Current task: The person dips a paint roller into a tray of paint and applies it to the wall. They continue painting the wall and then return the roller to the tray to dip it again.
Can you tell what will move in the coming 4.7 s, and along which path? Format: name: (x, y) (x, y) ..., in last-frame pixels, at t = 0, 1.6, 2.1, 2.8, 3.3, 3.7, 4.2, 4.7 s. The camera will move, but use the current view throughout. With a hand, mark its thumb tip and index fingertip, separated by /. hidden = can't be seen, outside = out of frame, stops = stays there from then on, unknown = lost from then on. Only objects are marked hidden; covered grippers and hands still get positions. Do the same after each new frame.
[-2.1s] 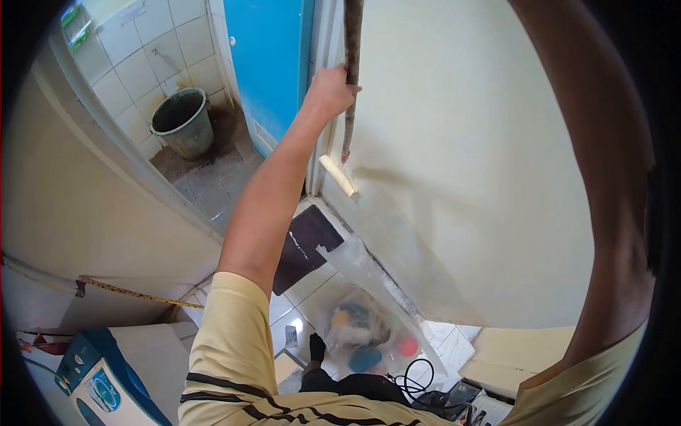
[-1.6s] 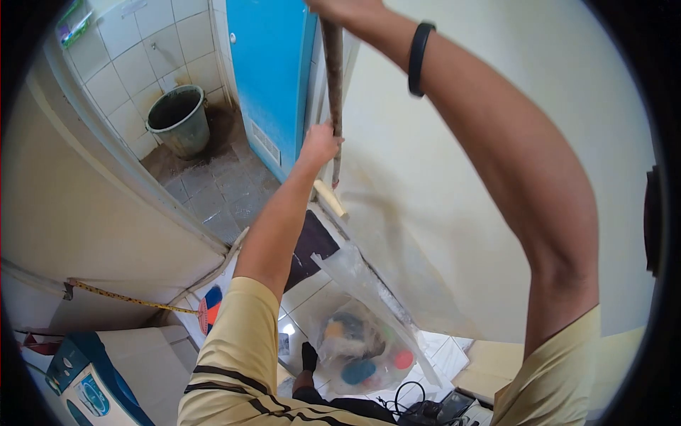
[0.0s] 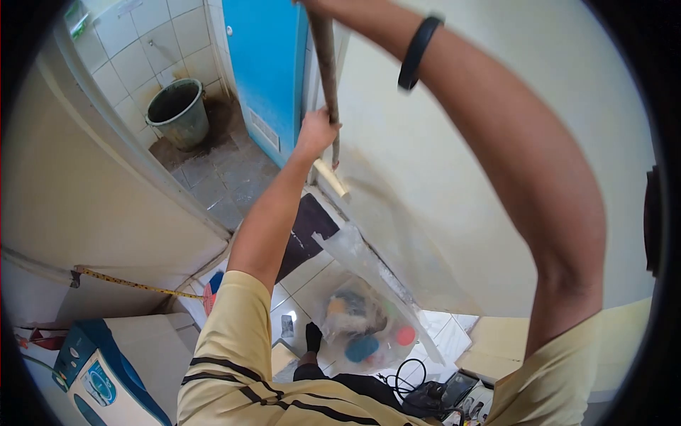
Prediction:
paint roller on a long wooden pole: (331, 96) hidden hidden (467, 204) (520, 252) (559, 297) (593, 350) (585, 351)

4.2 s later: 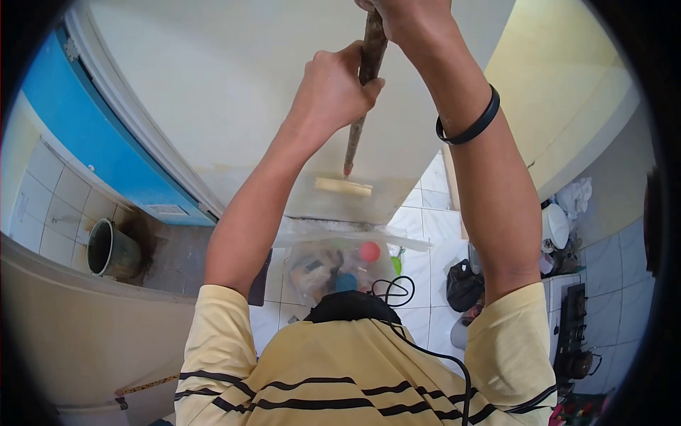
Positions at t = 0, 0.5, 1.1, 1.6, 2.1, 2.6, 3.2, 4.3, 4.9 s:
paint roller on a long wooden pole: (368, 77) (419, 91) (460, 97) (447, 119) (467, 161) (514, 149) (526, 142) (470, 192) (488, 230)
left hand: (377, 83)/(363, 72) (421, 104)/(410, 91) (452, 113)/(442, 96) (439, 134)/(431, 120) (419, 187)/(416, 176) (497, 162)/(489, 147) (504, 149)/(498, 133) (454, 201)/(450, 191) (528, 190)/(530, 186)
right hand: outside outside/(435, 23) (495, 17)/(494, 40) (466, 59)/(469, 87) (441, 153)/(445, 169) (553, 91)/(553, 113) (586, 90)/(584, 108) (495, 174)/(495, 183) unknown

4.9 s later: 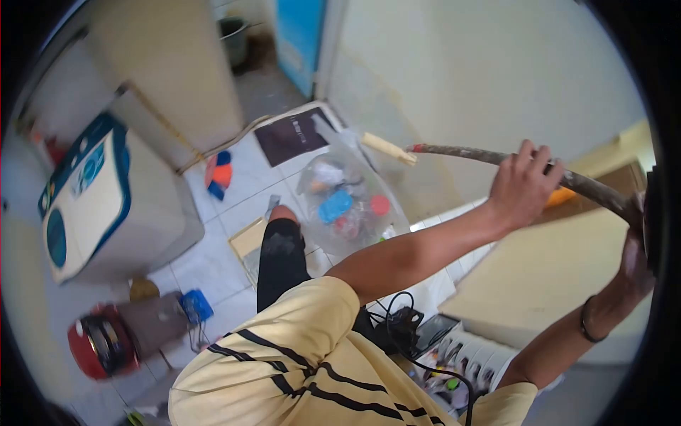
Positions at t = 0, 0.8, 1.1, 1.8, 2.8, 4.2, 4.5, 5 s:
paint roller on a long wooden pole: (495, 159) (303, 207) (249, 268) (245, 330) (336, 334) (338, 311) (308, 303) (275, 295)
left hand: (547, 180)/(551, 167) (318, 208)/(293, 188) (270, 262)/(252, 247) (268, 306)/(261, 291) (299, 315)/(310, 306) (264, 282)/(266, 281) (271, 281)/(272, 283) (256, 297)/(257, 290)

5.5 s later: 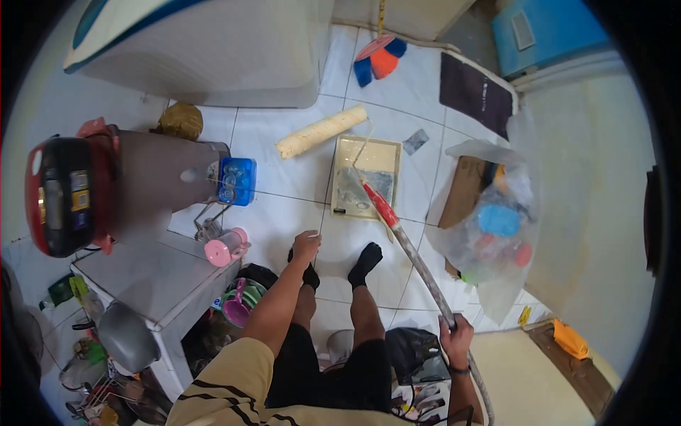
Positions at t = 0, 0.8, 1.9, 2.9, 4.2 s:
paint roller on a long wooden pole: (419, 266) (418, 239) (384, 251) (361, 266) (367, 265)
cream paint tray: (366, 178) (366, 178) (309, 197) (308, 202) (308, 202)
left hand: (321, 236)/(317, 232) (333, 179)/(332, 180) (278, 203)/(278, 204) (277, 248)/(271, 246) (283, 252)/(274, 250)
right hand: (442, 319)/(450, 324) (442, 288)/(446, 288) (414, 289)/(421, 290) (392, 287)/(397, 286) (391, 280)/(394, 275)

